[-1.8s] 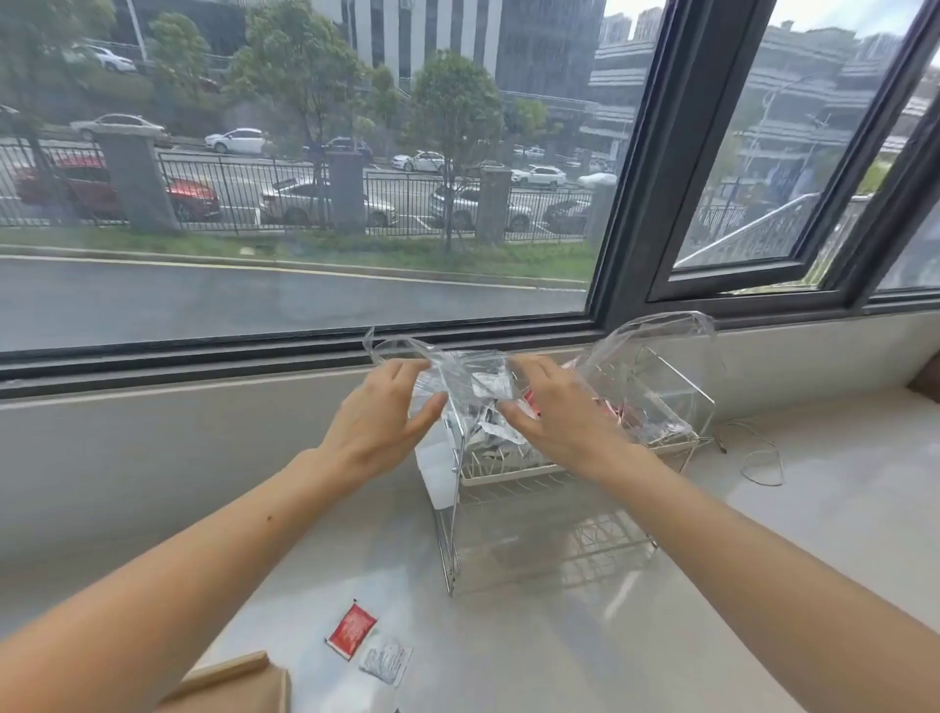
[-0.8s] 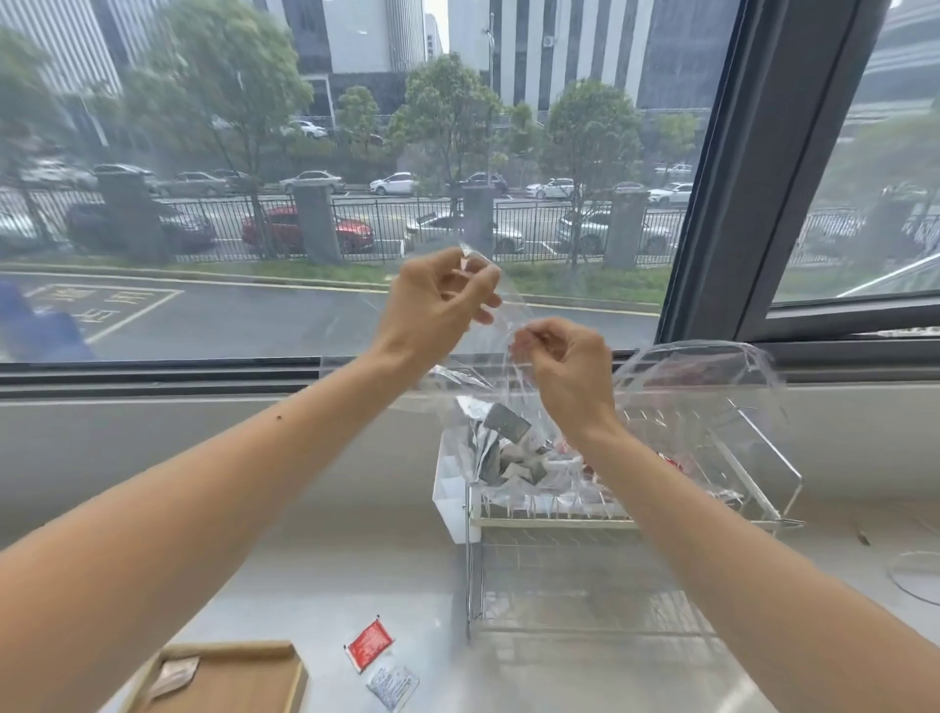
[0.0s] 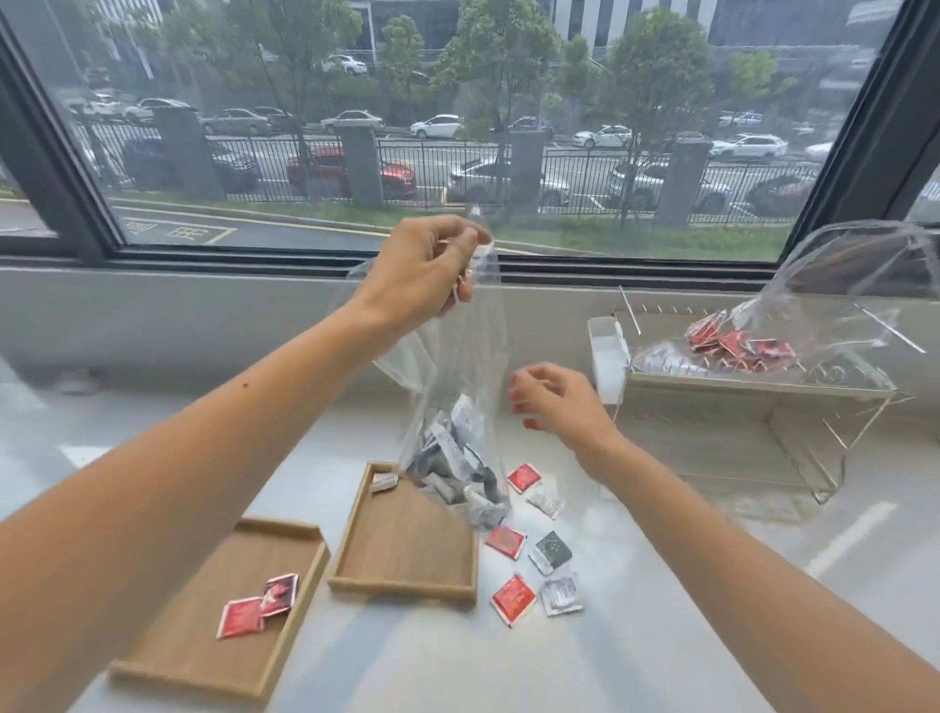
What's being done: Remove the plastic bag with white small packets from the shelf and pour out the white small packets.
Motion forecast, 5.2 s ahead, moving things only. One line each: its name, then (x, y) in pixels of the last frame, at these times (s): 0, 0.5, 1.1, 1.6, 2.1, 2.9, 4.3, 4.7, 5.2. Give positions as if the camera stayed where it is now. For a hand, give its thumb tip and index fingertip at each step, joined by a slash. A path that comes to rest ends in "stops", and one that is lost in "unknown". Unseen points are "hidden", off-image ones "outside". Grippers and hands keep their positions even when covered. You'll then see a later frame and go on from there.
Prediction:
clear plastic bag for white packets: (452, 375) (276, 509) (260, 578) (306, 544) (323, 531) (334, 517) (487, 486) (475, 478) (472, 488)
bunch of white small packets: (455, 463) (300, 586) (331, 602) (376, 549) (396, 538) (387, 543) (493, 514) (460, 506) (428, 513)
left hand: (469, 231)/(489, 243) (227, 363)/(267, 382) (109, 476)/(132, 495) (184, 475)/(208, 475) (206, 540)/(213, 478) (205, 472)/(229, 470) (369, 447)/(384, 447) (364, 434)/(380, 435) (368, 434)/(385, 435)
right hand: (517, 372)/(510, 383) (336, 567)/(315, 591) (376, 576)/(369, 574) (420, 513)/(416, 514) (430, 500)/(425, 503) (445, 502)/(438, 503) (581, 463)/(576, 471) stops

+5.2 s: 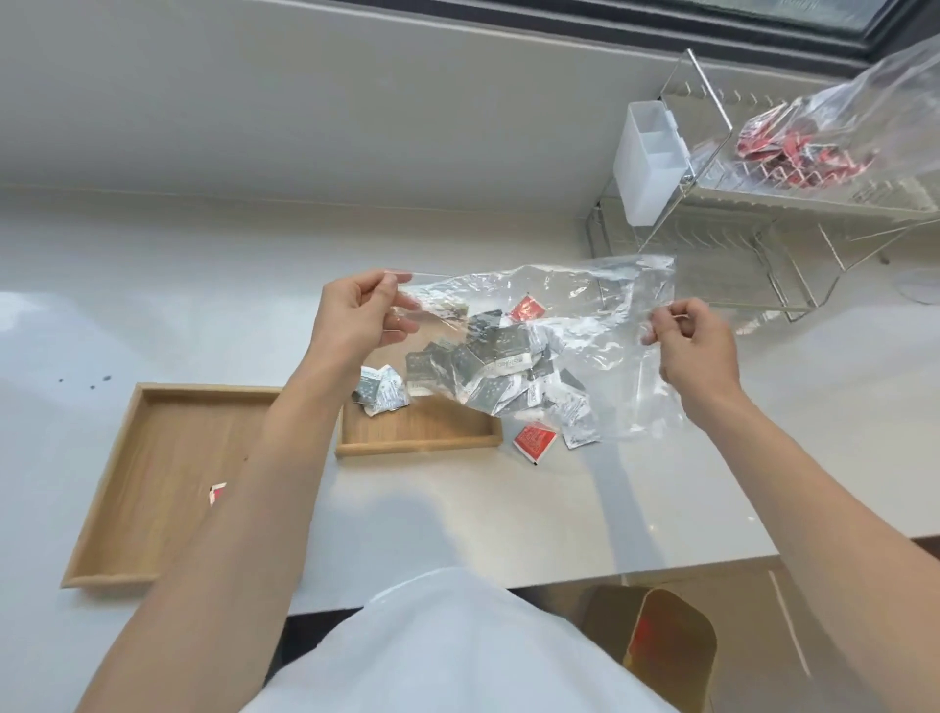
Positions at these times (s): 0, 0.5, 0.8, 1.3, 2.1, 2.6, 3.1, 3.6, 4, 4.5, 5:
clear plastic bag for white packets: (540, 341) (582, 331) (606, 328) (603, 313) (602, 309) (600, 314) (620, 307) (611, 285) (588, 302) (593, 316) (615, 297)
bunch of white small packets: (477, 370) (490, 360) (473, 362) (447, 362) (422, 380) (412, 383) stops
left hand: (390, 275)/(411, 275) (417, 276)/(435, 273) (435, 268)/(452, 265) (426, 265)/(441, 261) (416, 264)/(435, 258) (413, 272)/(432, 262) (424, 273)/(439, 255) (428, 288)/(418, 237) (416, 288)/(408, 231) (426, 304)/(393, 257) (565, 266)/(530, 235)
right hand: (664, 308)/(660, 319) (689, 294)/(684, 305) (705, 295)/(702, 304) (709, 275)/(705, 285) (705, 265)/(700, 276) (703, 259)/(700, 271) (744, 224)/(735, 232) (744, 227)/(740, 218) (702, 307)/(708, 239) (698, 307)/(700, 249) (704, 282)/(696, 228)

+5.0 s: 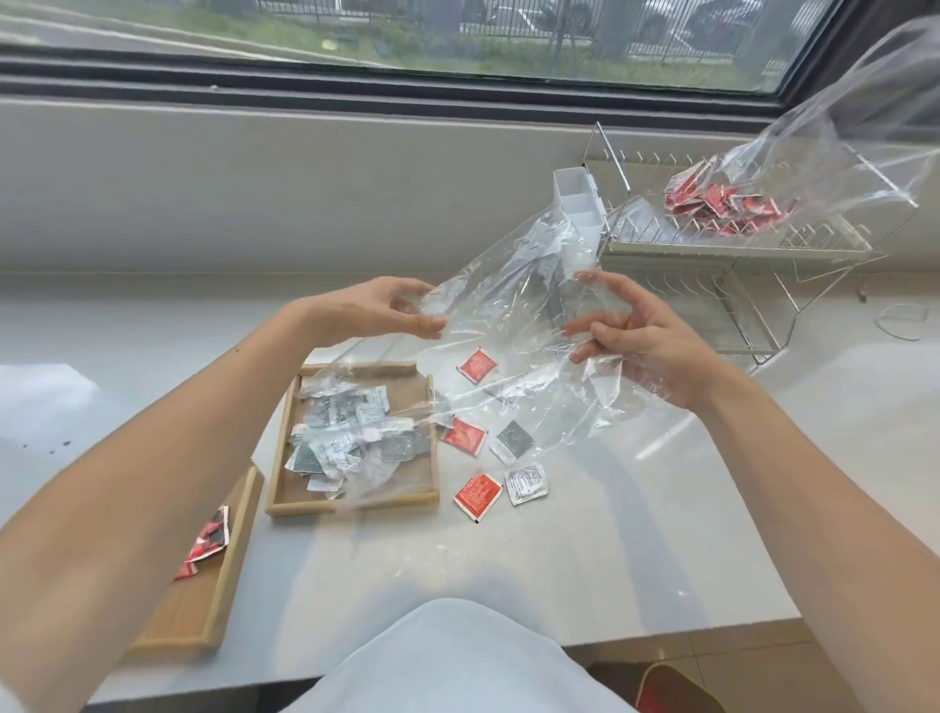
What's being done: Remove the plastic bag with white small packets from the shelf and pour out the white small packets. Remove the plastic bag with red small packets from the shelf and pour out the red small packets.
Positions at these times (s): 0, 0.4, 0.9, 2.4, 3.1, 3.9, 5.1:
clear plastic bag for white packets: (492, 353) (428, 330) (354, 322) (345, 338) (342, 349) (330, 326) (330, 326)
left hand: (450, 325)/(439, 296) (385, 287)/(375, 294) (301, 239)/(312, 235) (350, 307)/(338, 272) (342, 320)/(330, 286) (370, 277)/(366, 251) (863, 133)/(818, 70)
right hand: (590, 334)/(575, 284) (547, 350)/(536, 323) (449, 351)/(449, 329) (370, 305)/(375, 265) (375, 312)/(383, 284) (411, 279)/(424, 240) outside

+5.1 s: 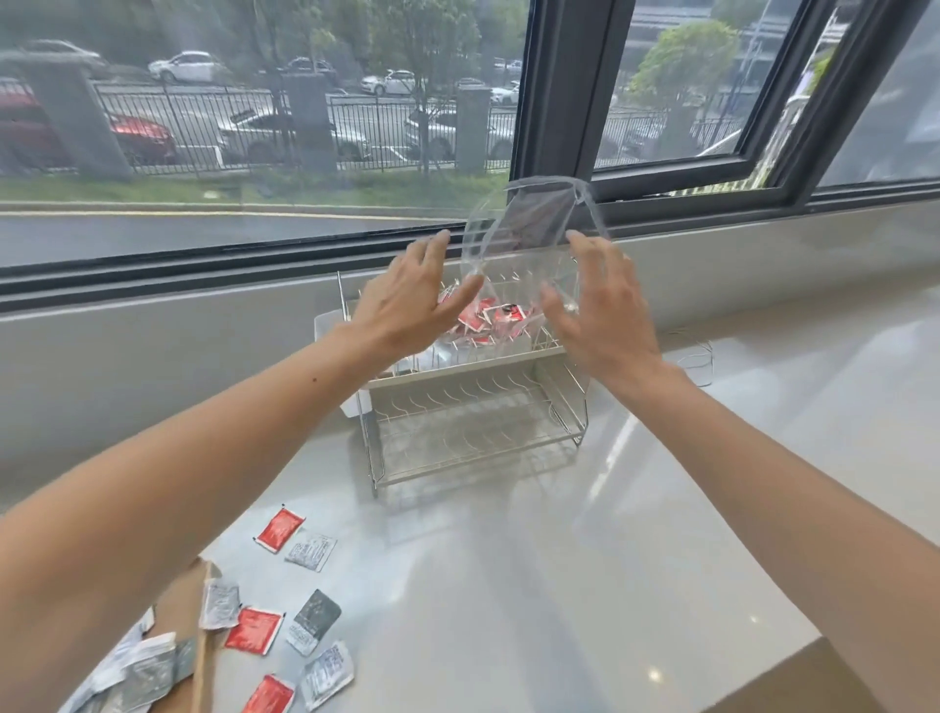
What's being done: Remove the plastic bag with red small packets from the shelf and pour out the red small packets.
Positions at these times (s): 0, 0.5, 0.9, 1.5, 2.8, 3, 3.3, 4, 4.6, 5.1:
clear plastic bag for red packets: (521, 262) (509, 272) (495, 254) (479, 228) (116, 543) (43, 582) outside outside outside outside
bunch of red small packets: (488, 319) (488, 319) (489, 315) (486, 328) (105, 709) outside outside outside outside outside
left hand: (481, 274)/(445, 225) (479, 243)/(481, 245) (463, 201)/(466, 202) (428, 119)/(426, 113) outside outside outside outside outside outside
right hand: (550, 282)/(575, 233) (561, 257)/(608, 222) (570, 232)/(569, 229) (590, 154)/(595, 148) outside outside outside outside outside outside

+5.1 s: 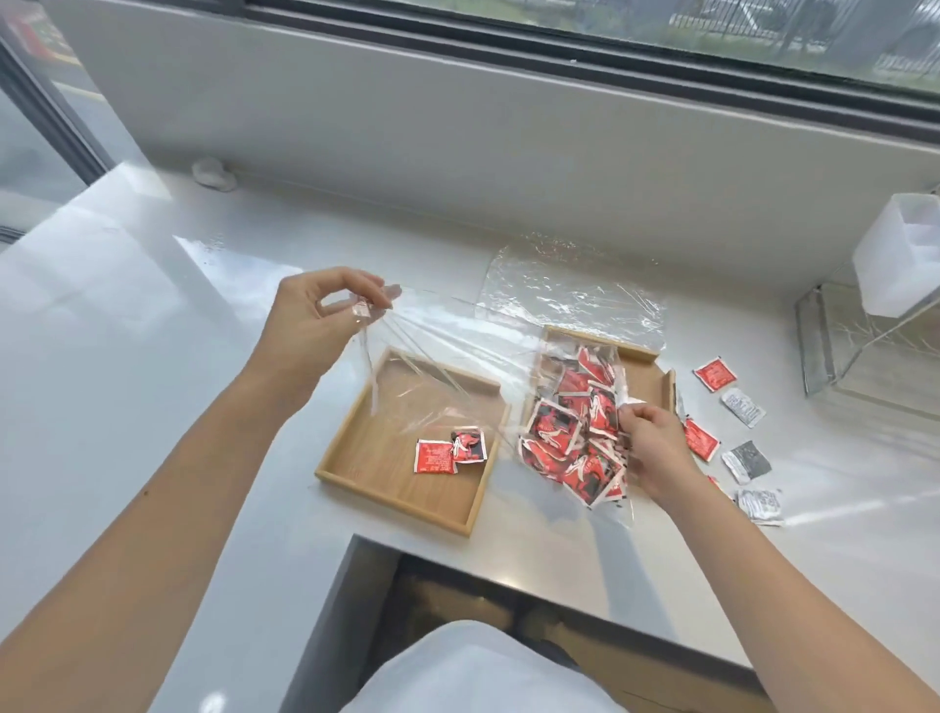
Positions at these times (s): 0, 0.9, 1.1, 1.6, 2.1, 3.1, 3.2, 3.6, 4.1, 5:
clear plastic bag for red packets: (499, 397) (530, 396) (520, 394) (511, 388) (505, 384) (509, 376) (510, 374) (509, 374) (506, 384) (502, 384)
bunch of red small packets: (576, 426) (549, 410) (539, 414) (520, 406) (500, 411) (477, 403) (476, 403) (459, 409) (440, 421) (425, 434)
left hand: (386, 315)/(386, 307) (390, 348)/(367, 332) (382, 345)/(361, 330) (367, 338)/(345, 325) (358, 334)/(333, 320) (364, 327)/(339, 312) (364, 327)/(339, 312) (359, 329)/(334, 314) (349, 349)/(321, 333) (339, 357)/(310, 343)
right hand: (616, 410)/(612, 416) (649, 376)/(645, 384) (648, 374)/(643, 383) (637, 365)/(630, 375) (631, 358)/(626, 370) (633, 343)/(626, 353) (632, 341)/(625, 352) (634, 339)/(629, 349) (632, 342)/(627, 355) (649, 329)/(642, 340)

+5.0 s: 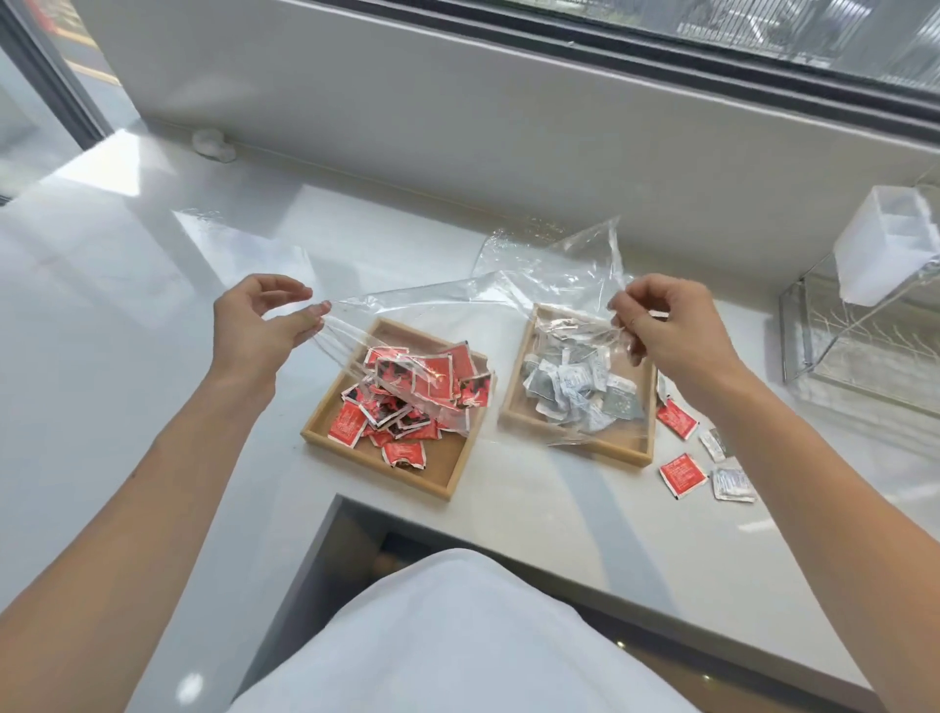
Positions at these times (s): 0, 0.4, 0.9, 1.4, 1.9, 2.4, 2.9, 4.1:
clear plastic bag for red packets: (485, 338) (502, 325) (500, 312) (450, 312) (476, 306) (526, 318) (650, 300) (684, 278)
left hand: (328, 307)/(300, 290) (335, 297)/(309, 280) (324, 306)/(298, 289) (297, 342)/(272, 329) (315, 309)/(284, 290) (391, 293)/(397, 239) (519, 281)/(521, 232) (703, 208)/(688, 202)
right hand: (628, 291)/(621, 301) (639, 274)/(630, 283) (632, 248)/(626, 257) (564, 206)/(557, 219) (635, 216)/(625, 226) (687, 315)/(686, 284) (803, 340)/(818, 266) (836, 366)/(840, 360)

